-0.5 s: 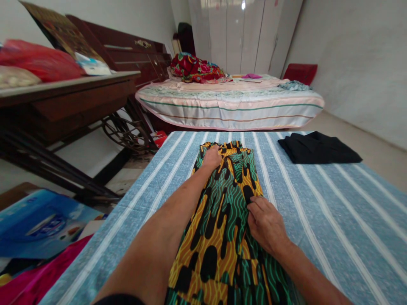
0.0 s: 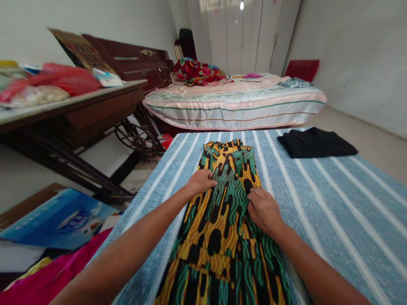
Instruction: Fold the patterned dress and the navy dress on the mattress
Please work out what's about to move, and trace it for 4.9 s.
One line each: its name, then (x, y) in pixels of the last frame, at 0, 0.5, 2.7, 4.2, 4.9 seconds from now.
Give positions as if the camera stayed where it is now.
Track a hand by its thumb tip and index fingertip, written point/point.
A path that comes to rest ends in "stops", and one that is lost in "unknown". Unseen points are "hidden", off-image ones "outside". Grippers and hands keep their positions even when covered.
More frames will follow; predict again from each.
yellow, green and black patterned dress: (226, 212) (219, 207) (227, 201) stops
left hand: (216, 180)/(213, 178) (215, 194)/(217, 187) unknown
right hand: (253, 202)/(248, 203) (283, 186)/(273, 190) outside (219, 217)/(227, 194) (220, 212)/(227, 191)

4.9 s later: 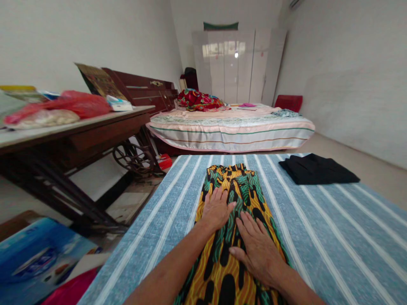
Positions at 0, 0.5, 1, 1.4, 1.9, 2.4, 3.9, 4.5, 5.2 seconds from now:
yellow, green and black patterned dress: (230, 229) (230, 229) (230, 229) (230, 229) (230, 229) (230, 229) (243, 245) (242, 240) (241, 238)
left hand: (234, 203)/(226, 192) (228, 187)/(223, 180) (221, 180)/(218, 174) (222, 180)/(219, 173) (228, 191)/(223, 182) (233, 223)/(228, 207) unknown

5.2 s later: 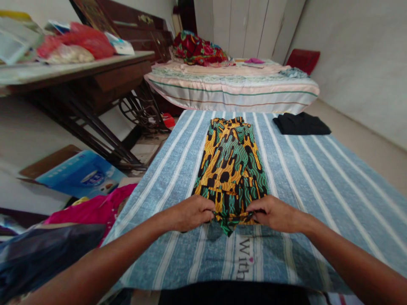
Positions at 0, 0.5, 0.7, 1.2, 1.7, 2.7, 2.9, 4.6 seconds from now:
yellow, green and black patterned dress: (230, 172) (230, 161) (229, 160) (230, 160) (229, 157) (228, 156) (228, 156) (232, 172)
left hand: (212, 216)/(207, 225) (217, 167)/(211, 168) (216, 168)/(212, 171) (209, 160)/(210, 162) (214, 201)/(221, 185) (210, 189)/(218, 181) (210, 185)/(215, 182) unknown
right hand: (259, 219)/(253, 227) (243, 171)/(245, 174) (244, 171)/(242, 174) (258, 162)/(255, 162) (248, 205)/(234, 188) (247, 185)/(236, 181) (244, 192)/(235, 181) (262, 177)/(259, 182)

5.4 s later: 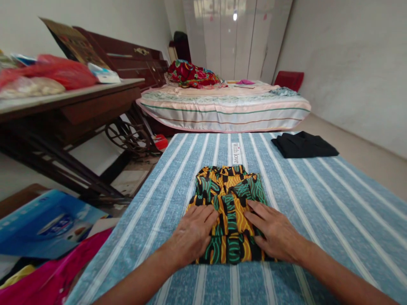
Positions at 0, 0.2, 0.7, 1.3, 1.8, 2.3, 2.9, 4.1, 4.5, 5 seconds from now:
yellow, green and black patterned dress: (230, 214) (231, 214) (231, 215) (229, 211) (232, 210) (231, 212) (229, 212) (229, 218) (229, 221) (228, 223)
left hand: (209, 234)/(219, 218) (215, 223)/(214, 211) (216, 211)/(208, 209) (214, 222)/(212, 231) (193, 240)/(214, 208) (204, 237)/(218, 236) (197, 238)/(210, 220) (196, 247)/(197, 216) (194, 248)/(193, 228) (191, 250)/(196, 245)
right hand: (256, 231)/(244, 214) (250, 225)/(245, 213) (242, 214)/(247, 210) (252, 247)/(244, 243) (256, 261)/(246, 256) (256, 261)/(248, 261) (246, 265)/(231, 243) (227, 233)/(229, 235) (231, 228)/(232, 237) (230, 224)/(231, 234)

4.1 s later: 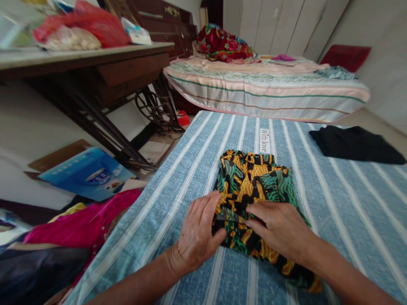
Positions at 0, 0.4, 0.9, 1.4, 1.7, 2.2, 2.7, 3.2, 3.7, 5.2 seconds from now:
left hand: (217, 224)/(222, 197) (215, 226)/(217, 207) (212, 226)/(217, 223) (209, 234)/(216, 234) (210, 234)/(217, 229) (212, 233)/(218, 223) (209, 237)/(217, 234) (208, 245)/(217, 238) (213, 220)/(225, 211) (236, 159)/(234, 160)
right hand: (250, 219)/(252, 222) (255, 216)/(255, 225) (257, 213)/(255, 222) (267, 222)/(258, 221) (251, 220)/(244, 218) (249, 228)/(244, 233) (251, 237)/(250, 244) (250, 249)/(244, 248) (269, 264)/(263, 225) (273, 169)/(270, 168)

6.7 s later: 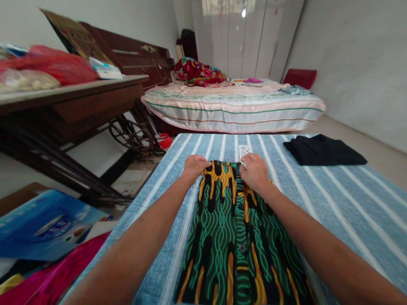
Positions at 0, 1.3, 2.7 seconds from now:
yellow, green and black patterned dress: (238, 233) (244, 237) (245, 249)
left hand: (211, 164)/(208, 165) (203, 259)/(191, 262) (205, 301)/(198, 289)
right hand: (241, 168)/(240, 166) (293, 259)/(301, 268) (291, 288)/(280, 239)

